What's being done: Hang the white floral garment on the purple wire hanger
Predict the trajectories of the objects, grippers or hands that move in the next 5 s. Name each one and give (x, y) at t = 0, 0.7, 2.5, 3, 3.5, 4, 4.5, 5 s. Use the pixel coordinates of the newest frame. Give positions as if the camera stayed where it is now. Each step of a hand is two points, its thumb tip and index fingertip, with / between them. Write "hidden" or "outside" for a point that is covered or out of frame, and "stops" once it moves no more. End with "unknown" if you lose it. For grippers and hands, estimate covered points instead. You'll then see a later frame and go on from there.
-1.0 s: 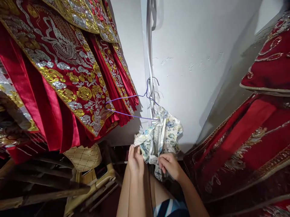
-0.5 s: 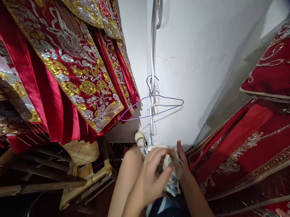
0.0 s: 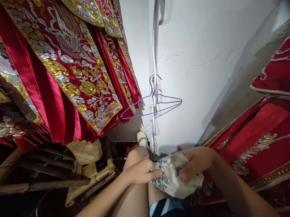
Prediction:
white floral garment: (177, 176) (151, 138) (163, 128) (161, 136) (158, 143) (155, 133) (154, 133) (154, 130)
purple wire hanger: (152, 102) (152, 102) (152, 102) (156, 106) (161, 111) (153, 106) (159, 105) (159, 105)
left hand: (162, 170)/(151, 177) (125, 126)/(123, 130) (126, 112)/(126, 108) unknown
right hand: (179, 176)/(182, 181) (172, 118)/(169, 116) (203, 91)/(190, 91) (155, 136)/(149, 125) (199, 117)/(194, 120) (191, 111)/(186, 116) (172, 148)/(170, 153) (160, 150)/(159, 160)

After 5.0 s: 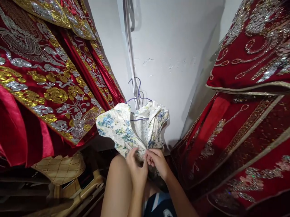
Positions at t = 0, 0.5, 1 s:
left hand: (142, 156)/(136, 151) (146, 153)/(146, 151) (155, 157)/(156, 161)
right hand: (145, 150)/(145, 159) (143, 147)/(142, 155) (145, 103)/(145, 108)

